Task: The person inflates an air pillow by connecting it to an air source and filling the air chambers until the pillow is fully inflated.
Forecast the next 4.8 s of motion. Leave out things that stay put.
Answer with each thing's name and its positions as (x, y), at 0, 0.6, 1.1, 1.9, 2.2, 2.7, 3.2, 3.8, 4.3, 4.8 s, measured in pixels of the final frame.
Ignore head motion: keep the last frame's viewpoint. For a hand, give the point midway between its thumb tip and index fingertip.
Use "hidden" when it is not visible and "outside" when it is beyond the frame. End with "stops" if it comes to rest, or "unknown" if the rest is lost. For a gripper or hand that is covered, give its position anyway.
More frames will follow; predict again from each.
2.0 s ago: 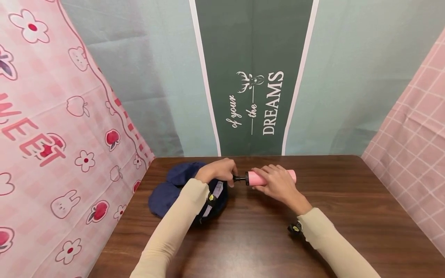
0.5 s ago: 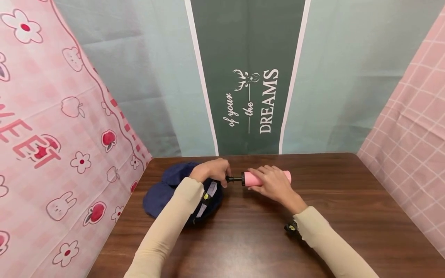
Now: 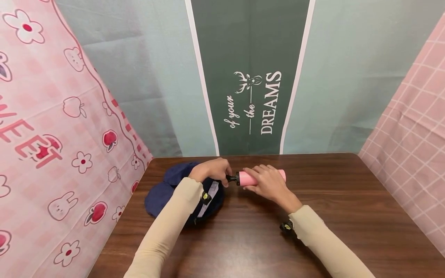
navy U-shaped inflatable pillow: (174, 185) (175, 183) (180, 184) (183, 183) (180, 182) (181, 183) (183, 182) (177, 182) (181, 183) (183, 183)
pink hand air pump: (250, 178) (273, 174) (261, 176) (265, 175) (276, 174) (263, 175) (260, 174) (275, 172) (262, 172) (259, 172)
left hand: (234, 184) (233, 179) (241, 181) (242, 180) (238, 179) (243, 182) (244, 180) (236, 177) (243, 180) (244, 179)
right hand: (249, 180) (272, 176) (260, 177) (264, 177) (275, 176) (261, 176) (259, 176) (274, 174) (261, 174) (258, 175)

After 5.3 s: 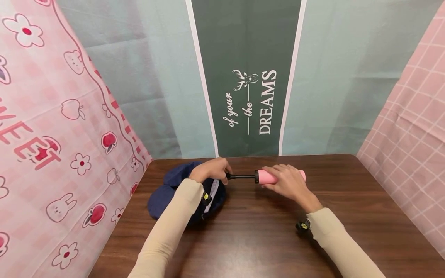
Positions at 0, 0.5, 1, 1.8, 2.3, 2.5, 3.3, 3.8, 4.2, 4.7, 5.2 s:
pink hand air pump: (269, 177) (262, 180) (256, 180) (273, 175) (257, 175) (256, 176) (272, 176) (256, 180) (255, 179) (267, 177) (260, 178)
right hand: (268, 179) (261, 182) (255, 181) (271, 178) (256, 178) (254, 177) (270, 179) (254, 181) (254, 180) (266, 179) (259, 180)

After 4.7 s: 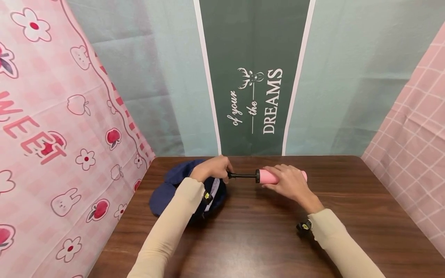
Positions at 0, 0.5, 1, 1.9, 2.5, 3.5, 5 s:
pink hand air pump: (270, 177) (263, 177) (258, 178) (269, 178) (257, 179) (265, 177) (267, 176)
right hand: (269, 179) (262, 179) (257, 180) (269, 180) (256, 181) (265, 179) (267, 178)

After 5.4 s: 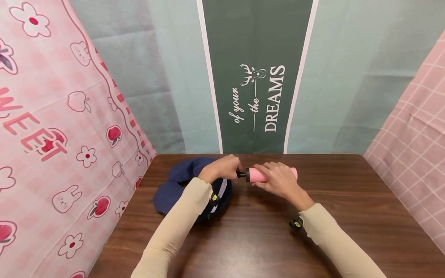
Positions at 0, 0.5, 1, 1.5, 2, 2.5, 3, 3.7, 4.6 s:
pink hand air pump: (260, 175) (261, 175) (278, 173) (263, 175) (258, 175) (271, 174) (264, 174) (260, 175) (265, 176)
left hand: (243, 181) (243, 179) (233, 175) (240, 180) (242, 180) (235, 176) (237, 180) stops
right hand: (259, 177) (260, 177) (276, 175) (261, 177) (258, 176) (271, 176) (263, 176) (260, 176) (264, 178)

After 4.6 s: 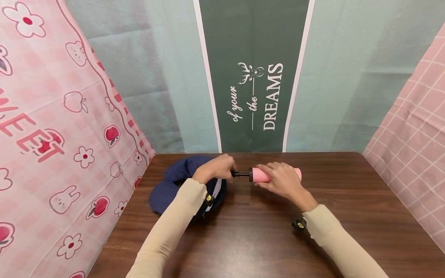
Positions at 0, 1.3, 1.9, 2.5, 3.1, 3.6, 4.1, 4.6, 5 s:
pink hand air pump: (264, 175) (278, 171) (259, 173) (266, 172) (267, 172) (258, 173) (263, 173) (273, 172) (259, 174)
right hand: (263, 176) (275, 173) (258, 175) (265, 174) (267, 173) (257, 175) (262, 176) (271, 175) (258, 176)

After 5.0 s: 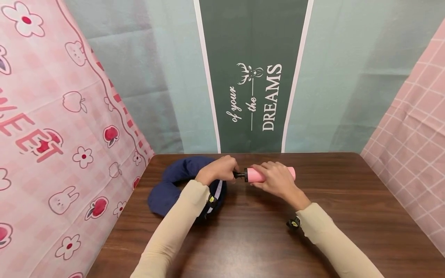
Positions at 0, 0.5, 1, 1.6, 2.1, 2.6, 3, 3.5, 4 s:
pink hand air pump: (259, 175) (258, 175) (270, 172) (260, 173) (257, 173) (269, 171) (278, 169) (259, 173) (259, 173)
left hand: (240, 181) (241, 180) (232, 176) (240, 178) (242, 177) (235, 174) (231, 174) (243, 179) (241, 179)
right hand: (258, 177) (257, 177) (270, 174) (259, 175) (256, 174) (270, 173) (275, 172) (258, 174) (259, 175)

